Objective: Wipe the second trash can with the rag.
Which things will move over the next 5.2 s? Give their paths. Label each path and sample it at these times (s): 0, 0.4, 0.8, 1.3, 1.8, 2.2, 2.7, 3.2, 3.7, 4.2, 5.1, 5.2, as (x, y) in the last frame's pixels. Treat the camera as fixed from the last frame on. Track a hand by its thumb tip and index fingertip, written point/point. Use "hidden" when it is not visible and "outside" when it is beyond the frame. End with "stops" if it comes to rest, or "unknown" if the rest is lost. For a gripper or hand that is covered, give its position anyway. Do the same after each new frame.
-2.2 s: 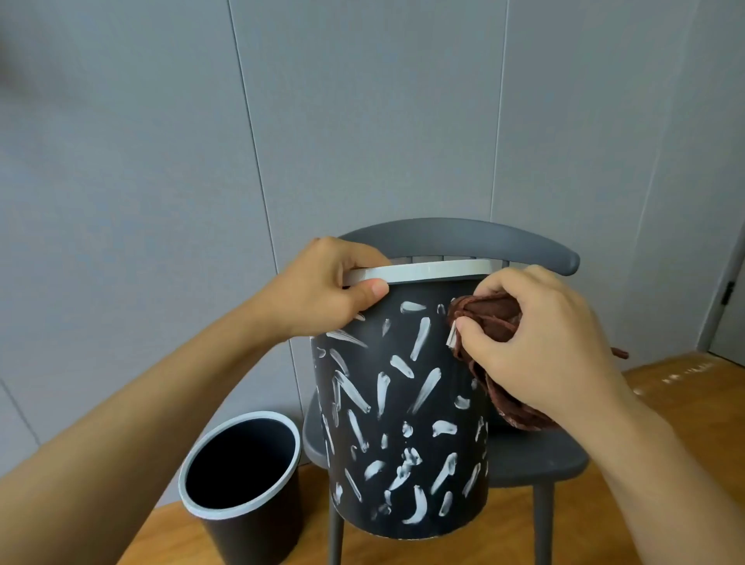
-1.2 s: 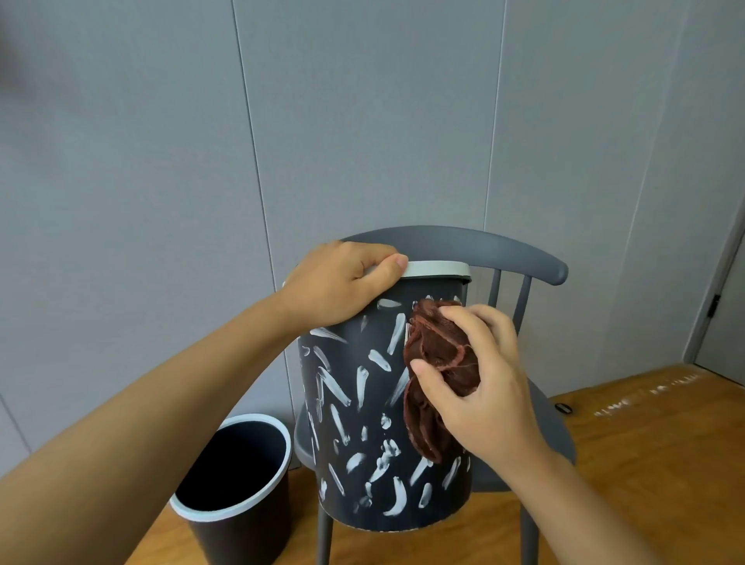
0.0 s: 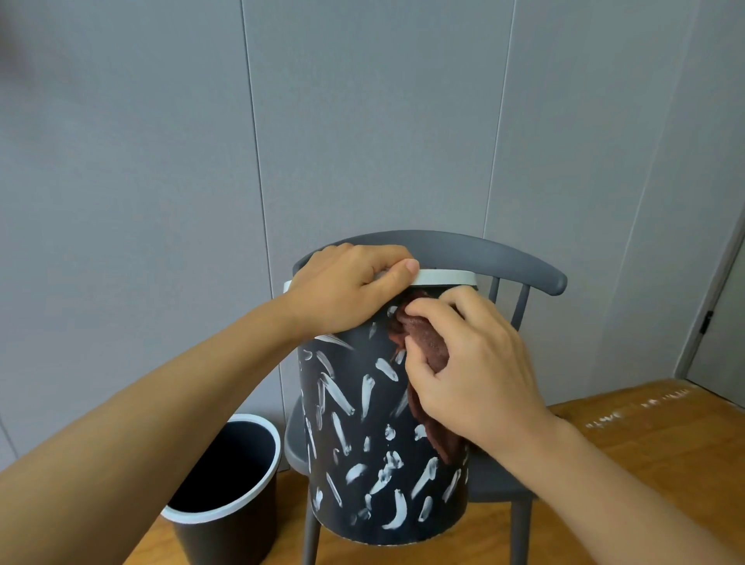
black trash can with white smears and deer print: (385, 403) (382, 404) (383, 406) (383, 406) (384, 405) (382, 400) (382, 395) (382, 391) (385, 386) (385, 387) (381, 382) (382, 381)
brown rag: (427, 359) (434, 359) (432, 357) (428, 363) (439, 375) (437, 378) (438, 356) (436, 352) (435, 361) (425, 392) (431, 428) (434, 407)
left hand: (411, 259)/(393, 283) (409, 260)/(387, 285) (410, 260)/(389, 286) (412, 260)/(386, 285) (420, 267)/(406, 282) (421, 275)/(412, 275) (420, 261)/(414, 272) (414, 257)/(407, 268) (418, 251)/(411, 262) (419, 252)/(410, 262) (412, 249)/(403, 260) (414, 248)/(405, 260)
right hand: (409, 344)/(413, 309) (422, 348)/(413, 315) (419, 343)/(403, 307) (409, 356)/(391, 323) (416, 362)/(397, 329) (415, 355)/(403, 332) (419, 323)/(418, 291) (424, 324)/(421, 283) (415, 340)/(415, 312) (400, 379)/(389, 360) (400, 415)/(385, 401) (403, 390)/(390, 374)

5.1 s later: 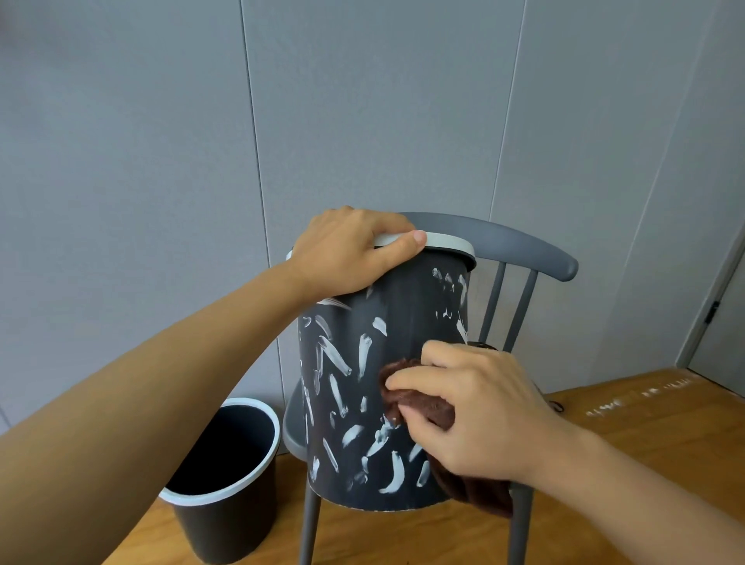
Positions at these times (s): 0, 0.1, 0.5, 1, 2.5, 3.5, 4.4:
brown rag: (435, 417) (439, 395) (435, 435) (450, 397) (442, 380) (424, 397) (414, 377)
right hand: (404, 404)/(387, 388) (407, 377)/(393, 360) (402, 428)/(390, 400) (431, 371)/(422, 341) (430, 364)/(431, 321) (409, 432)/(405, 365) (412, 371)/(408, 328)

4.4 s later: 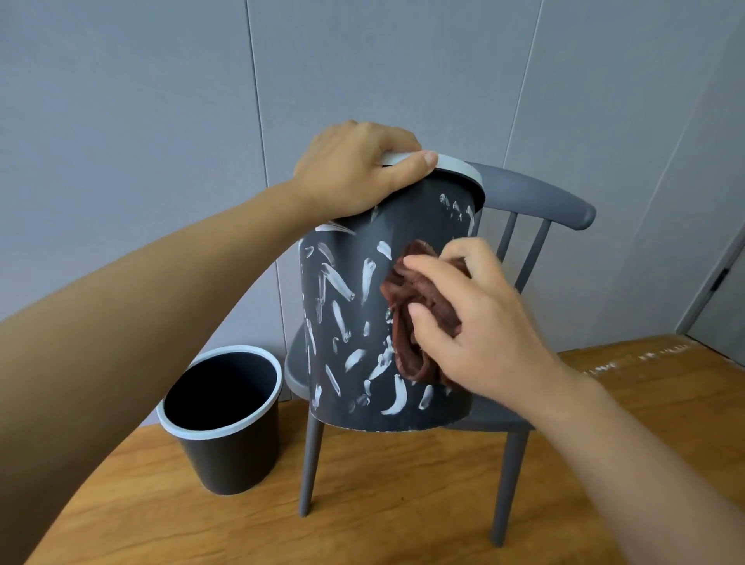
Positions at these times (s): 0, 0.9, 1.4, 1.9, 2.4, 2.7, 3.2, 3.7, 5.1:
brown rag: (420, 309) (430, 324) (434, 352) (437, 384) (436, 422) (457, 362) (462, 386) (458, 300) (479, 289)
right hand: (419, 301)/(416, 260) (425, 313)/(415, 280) (424, 340)/(410, 307) (424, 378)/(406, 343) (425, 408)/(403, 378) (449, 346)/(436, 310) (454, 372)/(440, 339) (456, 282)/(459, 245) (459, 302)/(488, 247)

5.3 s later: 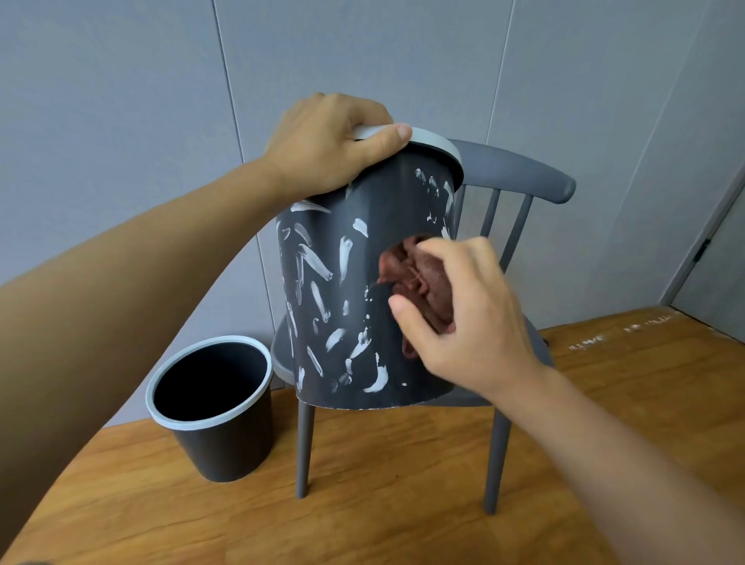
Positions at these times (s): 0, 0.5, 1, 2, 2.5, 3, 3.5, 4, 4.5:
brown rag: (419, 285) (413, 349) (409, 394) (413, 368) (411, 415) (396, 459) (433, 374) (441, 359) (438, 361)
left hand: (406, 123)/(382, 143) (404, 123)/(382, 144) (395, 123)/(375, 146) (402, 124)/(380, 145) (398, 124)/(375, 144) (402, 123)/(378, 143) (401, 124)/(377, 145) (407, 125)/(382, 145) (388, 128)/(370, 155)
right hand: (400, 296)/(423, 247) (403, 333)/(402, 303) (405, 373)/(391, 350) (408, 351)/(390, 316) (401, 397)/(378, 374) (380, 446)/(363, 434) (426, 346)/(402, 313) (435, 333)/(414, 297) (429, 342)/(409, 305)

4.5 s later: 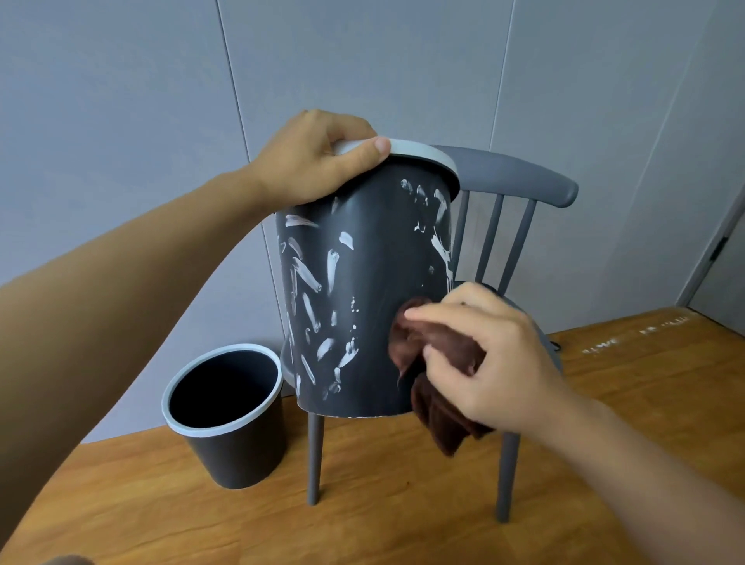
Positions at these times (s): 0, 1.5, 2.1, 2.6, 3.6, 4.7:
black trash can with white smears and deer print: (367, 277) (349, 289) stops
brown rag: (439, 366) (399, 212) (391, 214) (411, 216) (394, 231) (381, 208)
left hand: (386, 142)/(370, 167) (364, 131)/(339, 166) (356, 134)/(367, 160) (360, 135)/(371, 158) (348, 132)/(361, 158) (359, 134)/(371, 160)
right hand: (430, 347)/(410, 312) (399, 202)/(384, 170) (384, 218)/(373, 188) (405, 220)/(397, 189) (384, 229)/(371, 199) (372, 204)/(348, 184)

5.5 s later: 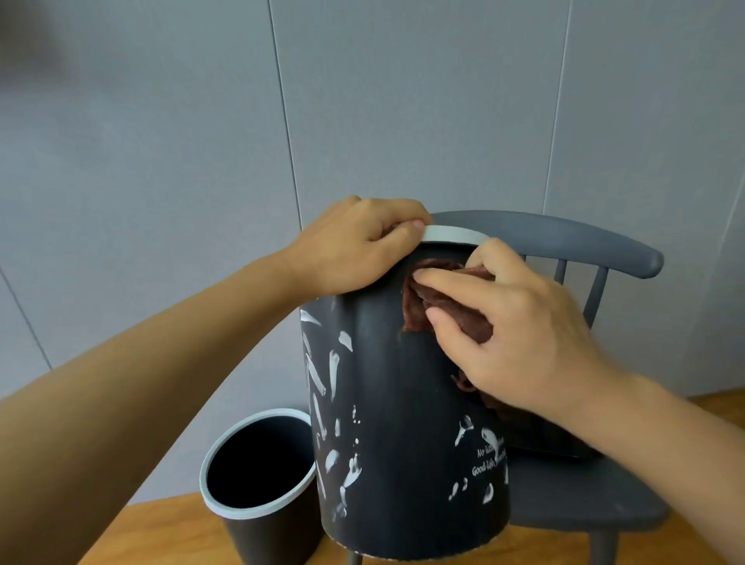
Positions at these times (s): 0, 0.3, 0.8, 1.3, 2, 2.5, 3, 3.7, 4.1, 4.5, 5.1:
black trash can with white smears and deer print: (405, 393) (397, 387) (394, 380) (400, 381) (411, 366) (405, 361) (402, 359) (398, 357) (406, 357) (403, 363) (402, 372)
brown rag: (452, 315) (447, 429) (433, 417) (437, 405) (456, 340) (433, 405) (424, 459) (438, 417) (439, 406) (422, 455) (466, 362)
left hand: (418, 218)/(426, 240) (426, 223)/(417, 238) (410, 221)/(401, 235) (446, 223)/(388, 240) (439, 217)/(383, 234) (425, 214)/(372, 234) (418, 214)/(366, 233) (412, 213)/(360, 234) (429, 217)/(372, 232) (430, 218)/(374, 234) (416, 218)/(362, 239)
right hand: (439, 308)/(423, 272) (438, 441)/(413, 390) (419, 422)/(394, 384) (426, 411)/(405, 370) (450, 353)/(442, 291) (430, 413)/(413, 370) (417, 460)/(405, 433) (429, 416)/(421, 383) (424, 398)/(414, 373) (407, 466)/(398, 445) (443, 351)/(435, 321)

